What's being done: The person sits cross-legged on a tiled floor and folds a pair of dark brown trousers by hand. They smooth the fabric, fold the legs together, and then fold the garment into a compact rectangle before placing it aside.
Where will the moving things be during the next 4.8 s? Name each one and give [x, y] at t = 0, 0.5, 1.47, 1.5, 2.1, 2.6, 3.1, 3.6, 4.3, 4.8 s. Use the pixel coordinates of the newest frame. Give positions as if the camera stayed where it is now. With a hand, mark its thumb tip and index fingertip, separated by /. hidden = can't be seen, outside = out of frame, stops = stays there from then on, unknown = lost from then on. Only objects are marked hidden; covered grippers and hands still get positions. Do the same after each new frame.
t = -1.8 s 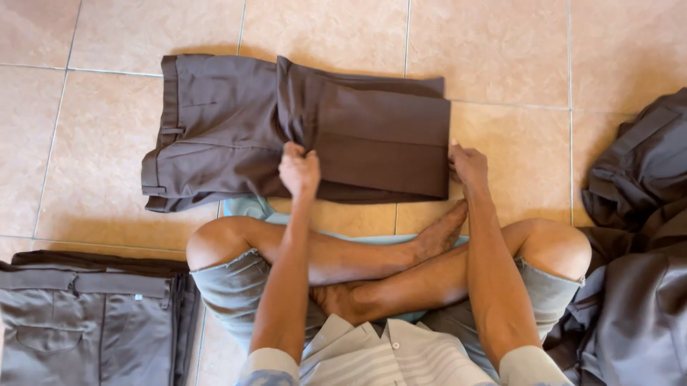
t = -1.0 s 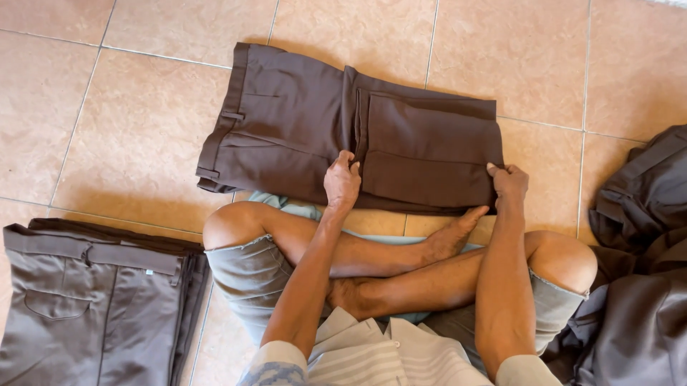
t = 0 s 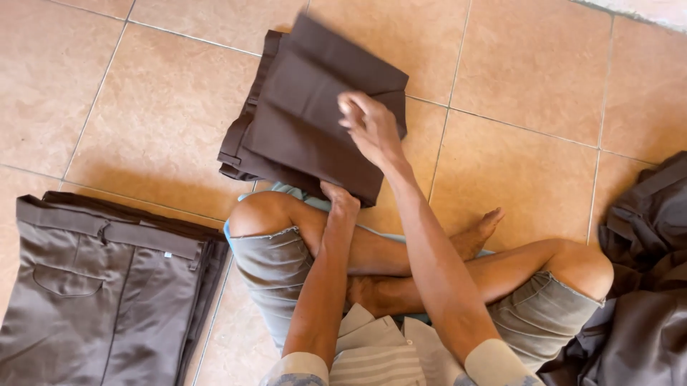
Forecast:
dark brown trousers: [320, 116] [326, 125] [388, 136] [391, 140] [383, 141] [384, 139] [393, 144] [376, 84] [383, 125] [395, 122]
left hand: [328, 179]/[335, 176] [358, 169]/[368, 170] [312, 149]/[306, 151] [313, 151]/[305, 151] [364, 154]/[333, 135] [364, 154]/[333, 135] [337, 142]/[301, 129] [353, 50]/[365, 20] [394, 188]/[392, 173] [320, 149]/[301, 142]
right hand: [352, 109]/[346, 102] [396, 154]/[399, 158] [428, 182]/[438, 181] [428, 185]/[439, 185] [429, 138]/[428, 131] [445, 125]/[465, 114] [427, 175]/[448, 156] [448, 169]/[453, 165] [409, 179]/[417, 184] [445, 171]/[449, 177]

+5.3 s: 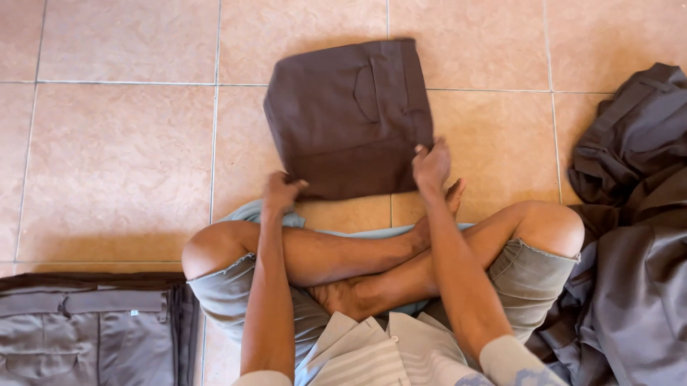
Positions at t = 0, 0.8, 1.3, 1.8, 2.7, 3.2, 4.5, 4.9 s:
dark brown trousers: [349, 120] [371, 116] [368, 113] [368, 116] [363, 117] stops
left hand: [301, 181]/[289, 180] [313, 183]/[311, 180] [273, 143]/[276, 138] [286, 144]/[285, 142] [281, 146]/[277, 149] [266, 152]/[267, 151] [285, 151]/[278, 151] [282, 138]/[280, 147]
right hand: [418, 150]/[434, 141] [429, 153]/[448, 138] [409, 186]/[419, 181] [403, 189]/[407, 189] [400, 192]/[416, 190] [408, 183]/[416, 192] [411, 185]/[412, 183] [397, 186]/[403, 195]

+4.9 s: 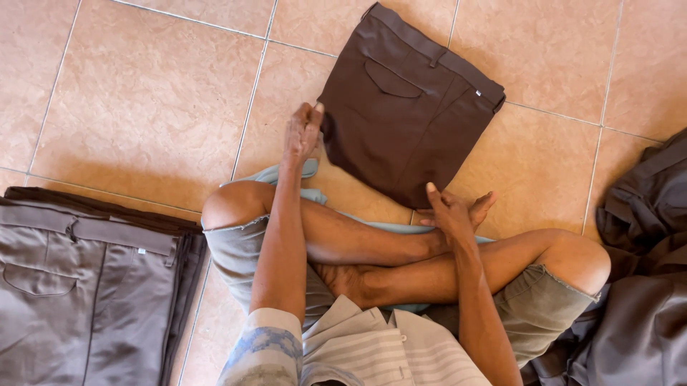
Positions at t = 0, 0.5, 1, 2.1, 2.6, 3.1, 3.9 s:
dark brown trousers: [408, 107] [400, 108] [390, 108] [379, 111] [379, 113] [383, 114] [389, 116]
left hand: [322, 113]/[317, 121] [317, 121]/[301, 128] [325, 133]/[303, 144] [364, 144]/[334, 108] [369, 162]/[337, 119] [366, 160]/[338, 114] [327, 133]/[304, 127]
right hand: [427, 187]/[428, 197] [432, 187]/[431, 192] [419, 179]/[428, 193] [433, 167]/[456, 174] [417, 144]/[448, 112] [415, 150]/[440, 126] [441, 147]/[458, 150]

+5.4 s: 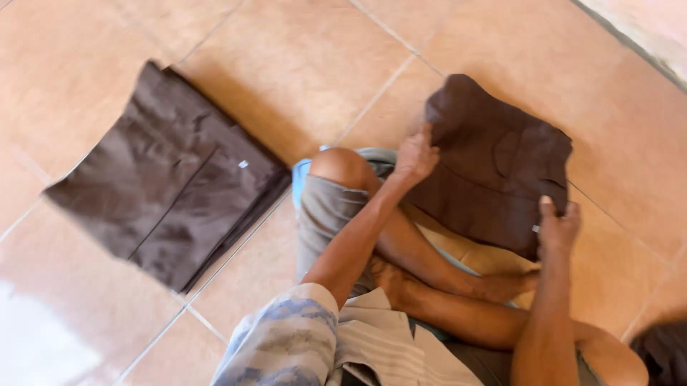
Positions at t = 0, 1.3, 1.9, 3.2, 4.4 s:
dark brown trousers: [494, 166] [132, 188] [145, 170] hidden hidden
left hand: [434, 150]/[427, 127] [143, 202]/[90, 203] [152, 200]/[112, 198] [557, 291]/[579, 246] outside
right hand: [545, 198]/[553, 204] [217, 163]/[202, 135] [225, 160]/[215, 135] [628, 378]/outside outside

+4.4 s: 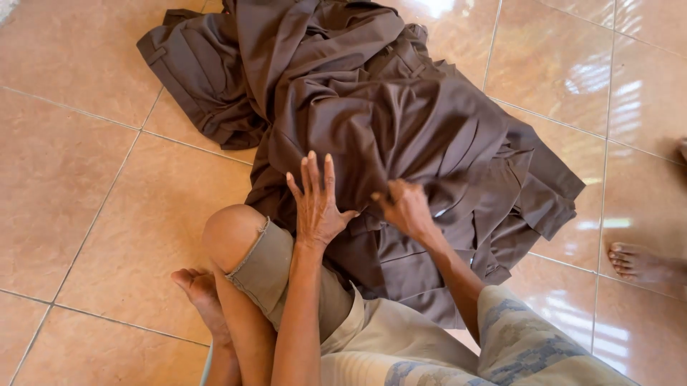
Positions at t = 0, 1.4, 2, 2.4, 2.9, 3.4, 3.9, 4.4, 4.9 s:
dark brown trousers: [392, 145] [281, 175] outside [96, 382] outside outside outside outside outside
left hand: [356, 215]/[329, 157] [262, 203]/[249, 209] [158, 326]/[121, 356] outside outside outside outside outside outside
right hand: [378, 198]/[388, 199] [309, 174]/[318, 148] [68, 357]/[2, 368] [122, 350]/[102, 280] outside [129, 373]/[156, 328] outside [131, 333]/[121, 324] [135, 350]/[108, 341]

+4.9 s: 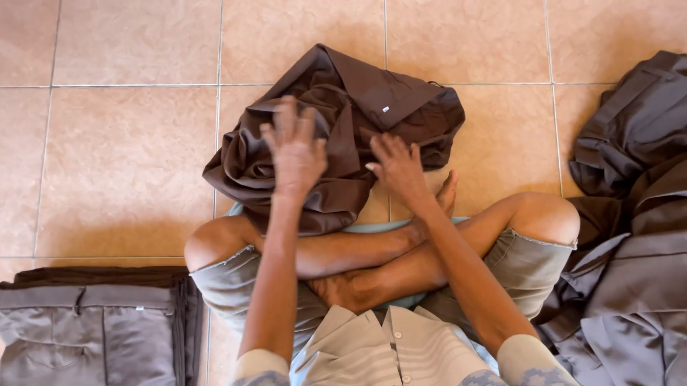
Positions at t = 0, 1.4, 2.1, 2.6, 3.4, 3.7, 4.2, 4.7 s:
dark brown trousers: [333, 134] [343, 159] [342, 151] [342, 145] [349, 148] [351, 148] [348, 161] [324, 140]
left hand: [319, 149]/[307, 116] [351, 119]/[346, 114] [327, 88]/[320, 102] [332, 85]/[331, 91] [341, 94]/[339, 101] [363, 103]/[361, 95] [395, 126]/[404, 120] [304, 101]/[289, 98]
right hand: [376, 163]/[380, 140] [410, 143]/[416, 127] [419, 180]/[394, 162] [453, 179]/[440, 147] [439, 158]/[439, 154] [415, 175]/[411, 163] [416, 154]/[411, 134] [326, 212]/[339, 185]

